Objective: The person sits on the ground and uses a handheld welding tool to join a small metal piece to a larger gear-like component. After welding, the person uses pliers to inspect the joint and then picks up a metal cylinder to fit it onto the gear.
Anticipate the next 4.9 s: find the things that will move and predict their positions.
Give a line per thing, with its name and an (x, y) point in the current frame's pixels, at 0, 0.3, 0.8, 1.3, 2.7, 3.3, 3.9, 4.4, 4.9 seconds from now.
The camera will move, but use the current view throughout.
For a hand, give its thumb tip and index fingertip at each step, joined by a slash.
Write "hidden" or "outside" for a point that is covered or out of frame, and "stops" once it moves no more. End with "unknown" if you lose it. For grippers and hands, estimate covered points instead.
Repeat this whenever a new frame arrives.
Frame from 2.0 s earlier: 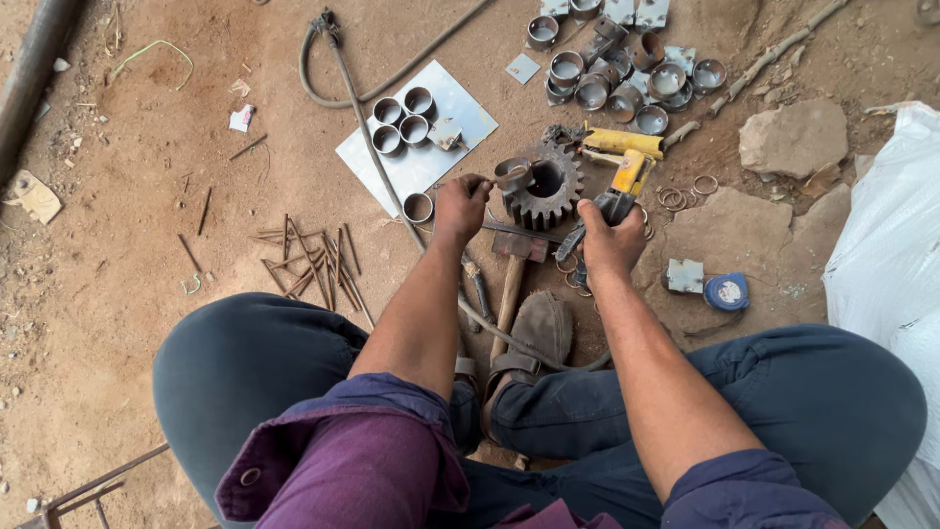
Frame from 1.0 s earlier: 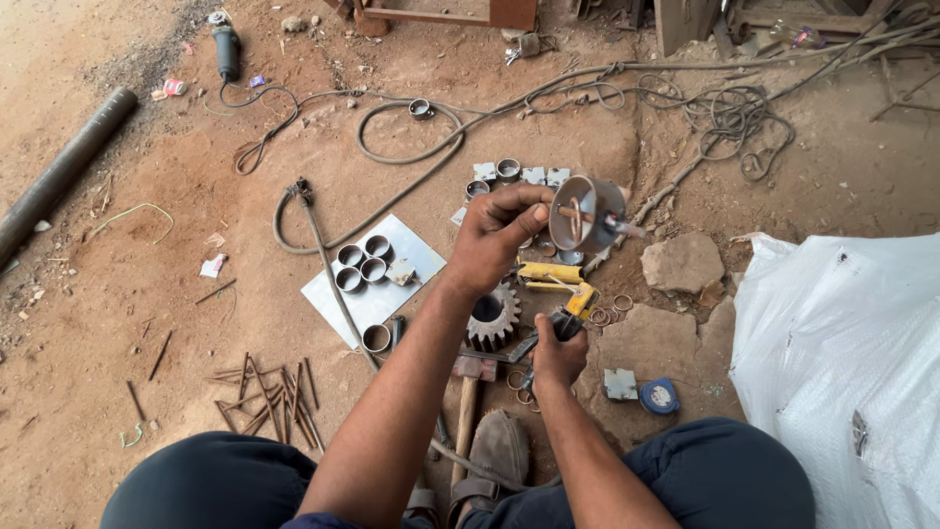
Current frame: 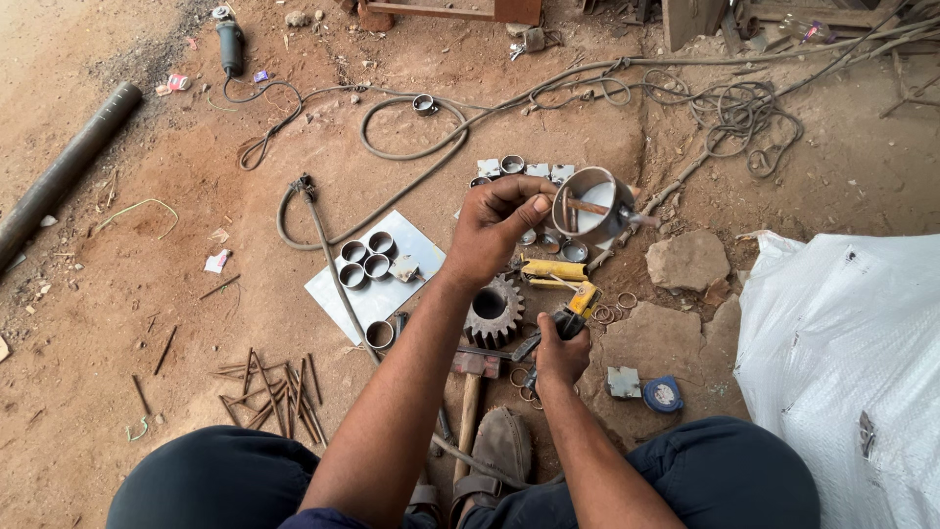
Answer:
metal cylinder with square plate and pin: (593, 206) (516, 225) (479, 284) (479, 286) (489, 298) (496, 295) (503, 286) (490, 296) (489, 304)
left hand: (545, 204)/(557, 194) (500, 217)/(498, 219) (473, 268)/(468, 267) (471, 278)/(469, 277) (490, 302)/(482, 304) (495, 293)/(493, 291) (510, 291)/(505, 284) (490, 292)/(490, 287) (486, 327)/(492, 317)

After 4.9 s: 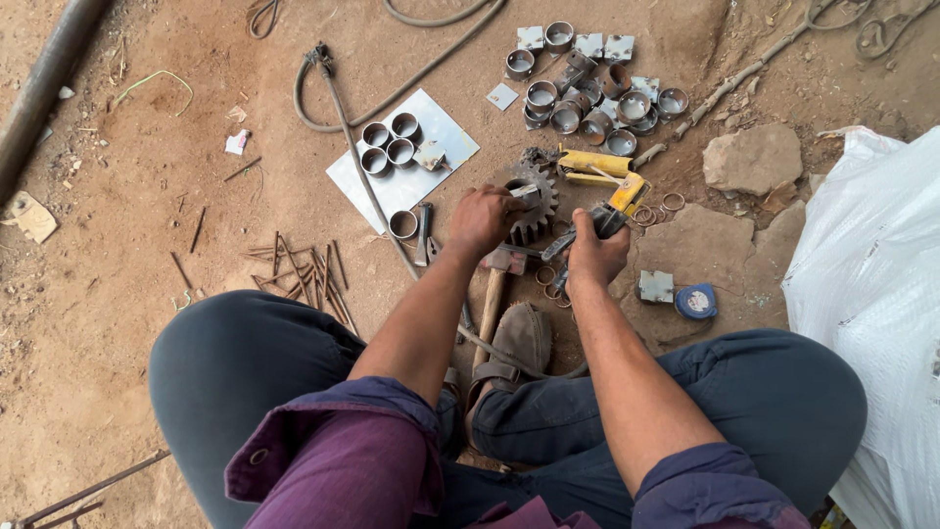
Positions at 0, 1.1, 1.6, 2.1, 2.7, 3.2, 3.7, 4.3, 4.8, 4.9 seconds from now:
yellow and black welding electrode holder: (618, 206) (582, 223) (577, 213) (569, 212) (567, 207) (569, 210) (565, 213) (563, 214) (568, 214) (572, 210)
left hand: (518, 219)/(525, 208) (519, 223)/(497, 245) (556, 243)/(577, 265) (572, 241)/(571, 273) (569, 238)/(567, 267) (573, 241)/(569, 265) (568, 241)/(566, 271) (567, 241)/(568, 269) (574, 244)/(568, 266) (575, 241)/(573, 262)
right hand: (580, 211)/(596, 223) (551, 243)/(578, 244) (549, 237)/(578, 238) (547, 239)/(574, 241) (545, 239)/(574, 238) (548, 239)/(578, 233) (543, 240)/(573, 239) (542, 242)/(569, 238) (543, 238)/(568, 233) (546, 236)/(578, 230)

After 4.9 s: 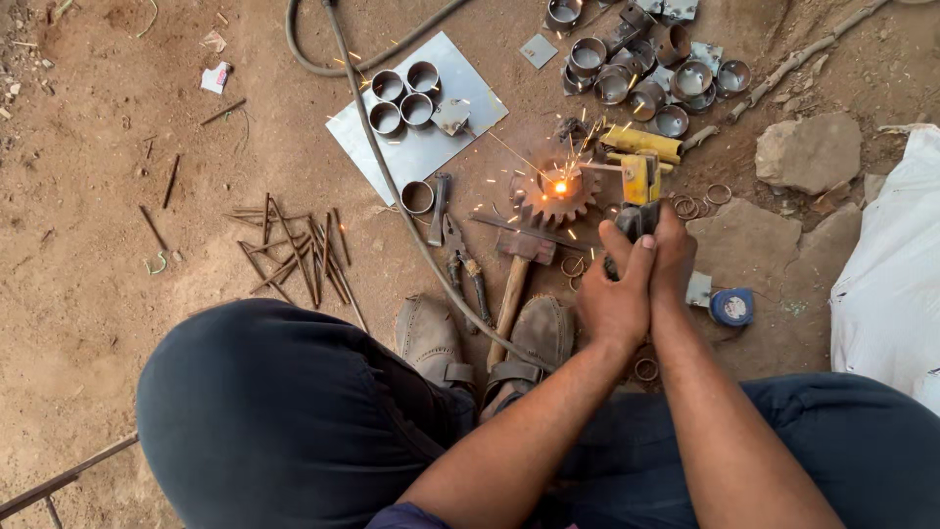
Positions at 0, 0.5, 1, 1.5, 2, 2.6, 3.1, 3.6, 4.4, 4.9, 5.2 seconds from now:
yellow and black welding electrode holder: (639, 198) (629, 202) (625, 201) (624, 203) (626, 202) (665, 196) (717, 241) (692, 248) (700, 244) (685, 267) (685, 267)
left hand: (649, 241)/(631, 257) (637, 240)/(622, 262) (635, 240)/(621, 265) (634, 239)/(621, 266) (634, 242)/(623, 260) (665, 240)/(630, 243) (679, 256)/(672, 257) (689, 265)/(680, 264) (676, 245)/(668, 242) (600, 217)/(598, 247) (543, 199)/(545, 236)
right hand: (603, 226)/(640, 220) (598, 232)/(630, 232) (595, 232)/(627, 232) (594, 234)/(626, 234) (598, 234)/(624, 229) (623, 215)/(654, 218) (682, 233)/(706, 249) (671, 245)/(682, 254) (631, 225)/(636, 227) (817, 58)/(816, 53) (768, 131)/(776, 115)

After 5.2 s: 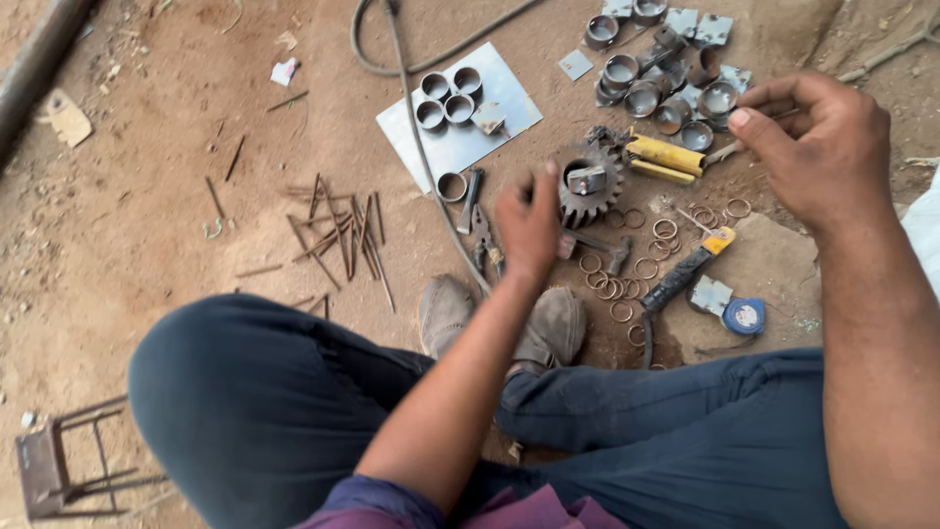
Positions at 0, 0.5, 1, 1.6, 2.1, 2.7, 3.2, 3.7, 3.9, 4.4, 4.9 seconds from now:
metal cylinder with square plate and pin: (586, 181) (586, 181) (586, 181) (586, 181) (586, 181) (586, 181) (583, 159) (600, 137) (590, 116) (553, 101) (549, 80)
pliers with wrapped handles: (486, 247) (480, 246) (487, 241) (598, 157) (634, 228) (623, 216) (618, 199) (642, 177) (637, 163) (608, 157) (600, 156)
left hand: (550, 167)/(549, 203) (501, 275)/(485, 274) (504, 264)/(486, 269) (589, 213)/(601, 216) (632, 270)/(640, 284) (638, 260)/(630, 260) (631, 238)/(623, 242) (588, 203)/(591, 202) (568, 165)/(562, 168) (556, 123)/(545, 141) (541, 116)/(534, 127)
right hand: (739, 115)/(749, 105) (748, 137)/(765, 120) (736, 150)/(751, 132) (613, 188)/(617, 169) (650, 239)/(661, 222) (630, 233)/(641, 213) (617, 217)/(620, 191) (655, 174)/(625, 176) (664, 162)/(622, 163) (644, 157)/(594, 159) (627, 173)/(580, 179)

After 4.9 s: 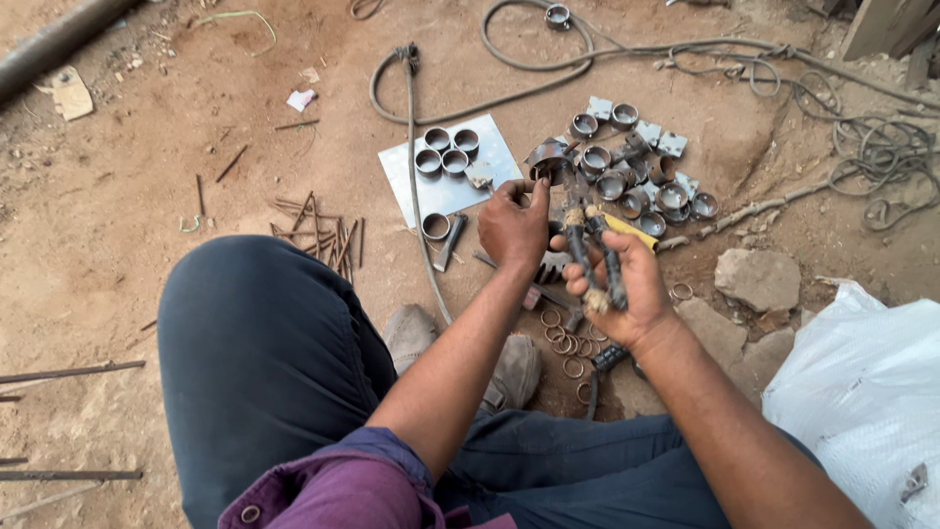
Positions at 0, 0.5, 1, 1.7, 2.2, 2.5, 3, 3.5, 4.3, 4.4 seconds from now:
metal cylinder with square plate and pin: (549, 159) (635, 51) (649, 62) (674, 55) (696, 58) (683, 62) (662, 63) (655, 54) (626, 67) (625, 68)
pliers with wrapped handles: (583, 223) (624, 201) (630, 211) (637, 205) (647, 213) (646, 208) (641, 203) (631, 185) stops
left hand: (540, 184)/(532, 192) (579, 122)/(572, 117) (591, 128)/(588, 121) (606, 135)/(602, 128) (617, 141)/(623, 135) (618, 144)/(622, 134) (612, 137)/(623, 142) (602, 130)/(615, 137) (580, 135)/(580, 135) (582, 136)/(582, 134)
right hand: (608, 234)/(569, 235) (629, 251)/(611, 211) (626, 260)/(616, 221) (635, 251)/(618, 222) (639, 261)/(633, 223) (632, 264)/(634, 221) (624, 262)/(635, 216) (614, 257)/(629, 207) (636, 239)/(617, 205) (635, 237)/(615, 207)

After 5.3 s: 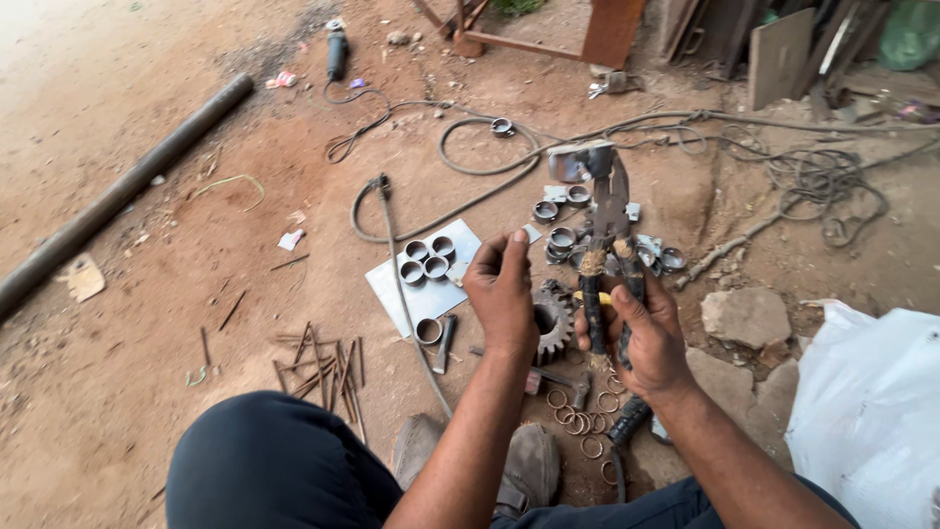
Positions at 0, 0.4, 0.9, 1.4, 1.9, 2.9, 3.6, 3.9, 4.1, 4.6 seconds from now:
metal cylinder with square plate and pin: (579, 160) (699, 107) (587, 151) (524, 188) (515, 196) (533, 186) (512, 199) stops
pliers with wrapped handles: (608, 250) (702, 228) (621, 254) (570, 273) (562, 276) (574, 272) (557, 278) stops
left hand: (520, 236)/(526, 240) (525, 239)/(531, 243) (553, 237)/(543, 224) (521, 225)/(516, 219) (513, 223)/(510, 221) (526, 230)/(522, 227) (511, 229)/(519, 231) (513, 228)/(521, 230) (513, 227)/(519, 229) (521, 232)/(526, 229)
right hand: (620, 289)/(602, 264) (719, 270)/(669, 250) (640, 292)/(610, 275) (599, 303)/(561, 294) (590, 308)/(557, 297) (598, 306)/(566, 295) (574, 315)/(557, 286) stops

